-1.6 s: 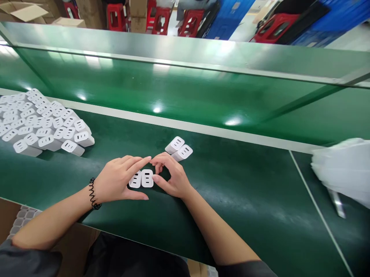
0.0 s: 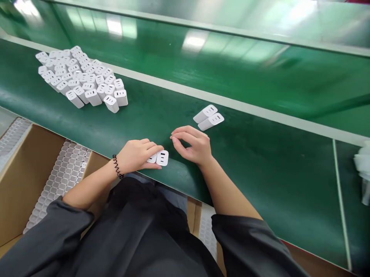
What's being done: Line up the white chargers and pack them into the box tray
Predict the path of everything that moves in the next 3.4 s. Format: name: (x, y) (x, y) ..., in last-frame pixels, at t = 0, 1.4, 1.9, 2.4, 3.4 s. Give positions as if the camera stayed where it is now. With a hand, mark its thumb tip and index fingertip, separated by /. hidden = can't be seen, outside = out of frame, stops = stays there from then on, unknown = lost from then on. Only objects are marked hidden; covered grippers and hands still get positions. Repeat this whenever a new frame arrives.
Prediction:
left hand: (163, 167)/(161, 150) (150, 162)/(151, 148) (156, 170)/(159, 137) (164, 165)/(164, 147) (153, 157)/(152, 140)
right hand: (173, 138)/(171, 142) (156, 165)/(156, 151) (164, 165)/(158, 141) (176, 141)/(166, 136) (155, 155)/(156, 146)

